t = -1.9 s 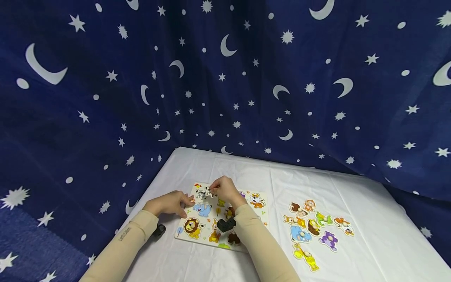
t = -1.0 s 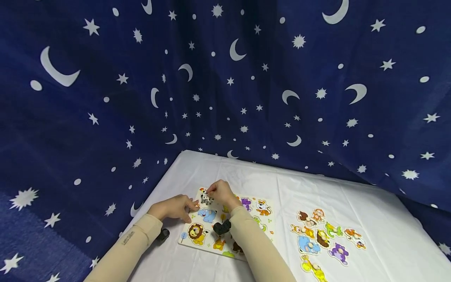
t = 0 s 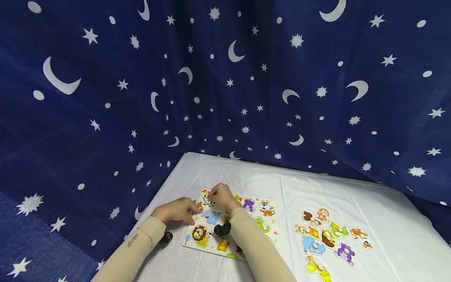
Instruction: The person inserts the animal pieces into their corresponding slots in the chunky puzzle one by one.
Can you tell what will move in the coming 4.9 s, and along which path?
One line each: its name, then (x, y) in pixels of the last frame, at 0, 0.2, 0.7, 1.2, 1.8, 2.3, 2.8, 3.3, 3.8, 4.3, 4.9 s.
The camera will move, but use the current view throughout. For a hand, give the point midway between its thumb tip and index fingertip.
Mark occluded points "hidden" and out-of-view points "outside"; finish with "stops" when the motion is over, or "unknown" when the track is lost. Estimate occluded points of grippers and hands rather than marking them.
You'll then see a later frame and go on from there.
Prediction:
right hand: (212, 200) (212, 201) (212, 202) (216, 199) (234, 195) (256, 202) (276, 205) (300, 208) (321, 219) (321, 224) (319, 223)

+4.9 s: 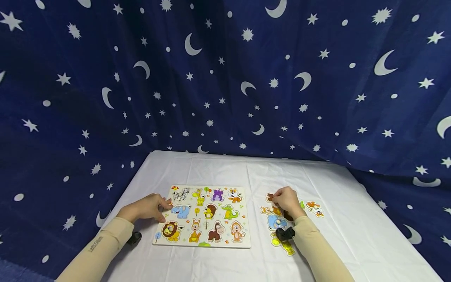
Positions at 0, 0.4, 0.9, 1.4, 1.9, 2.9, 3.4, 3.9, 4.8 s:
brown gorilla puzzle piece: (272, 198) (271, 197) (269, 198) (265, 199) (261, 202) (252, 207) (248, 209) (244, 211) (237, 216)
right hand: (280, 203) (279, 201) (277, 202) (271, 201) (269, 205) (259, 210) (255, 212) (251, 214) (244, 219)

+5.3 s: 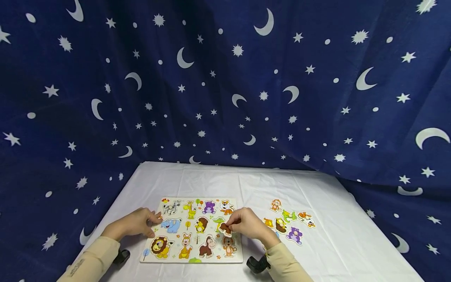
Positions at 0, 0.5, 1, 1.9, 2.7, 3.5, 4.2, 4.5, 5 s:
brown gorilla puzzle piece: (226, 228) (223, 231) (221, 233) (212, 241) (208, 246) stops
right hand: (233, 231) (230, 234) (228, 235) (217, 241) (213, 246) stops

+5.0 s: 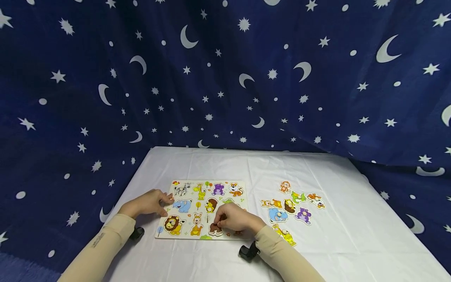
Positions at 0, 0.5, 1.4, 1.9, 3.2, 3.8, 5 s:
right hand: (221, 229) (220, 229) (255, 216) (276, 214) (284, 220) (284, 220) (281, 217)

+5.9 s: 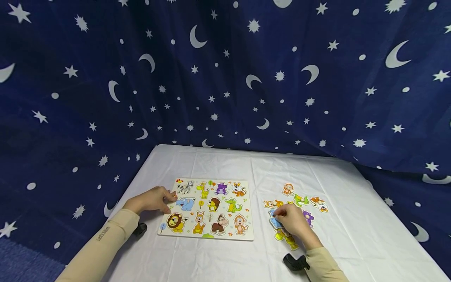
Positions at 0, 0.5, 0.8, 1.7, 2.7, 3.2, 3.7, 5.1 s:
light blue elephant puzzle piece: (276, 219) (275, 218) (274, 218) (272, 218) (265, 215) (259, 216) (255, 216) (241, 213)
right hand: (282, 219) (282, 219) (281, 219) (278, 219) (271, 216) (265, 217) (262, 218) (247, 215)

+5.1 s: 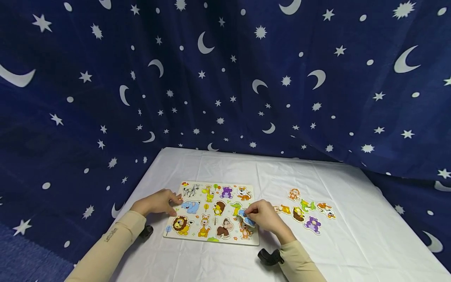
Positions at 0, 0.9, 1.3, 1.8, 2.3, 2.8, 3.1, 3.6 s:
light blue elephant puzzle piece: (246, 217) (240, 217) (236, 218) (232, 217) (224, 217) (219, 216) (218, 216) (214, 213)
right hand: (252, 219) (245, 219) (242, 219) (238, 218) (229, 217) (225, 217) (223, 216) (219, 213)

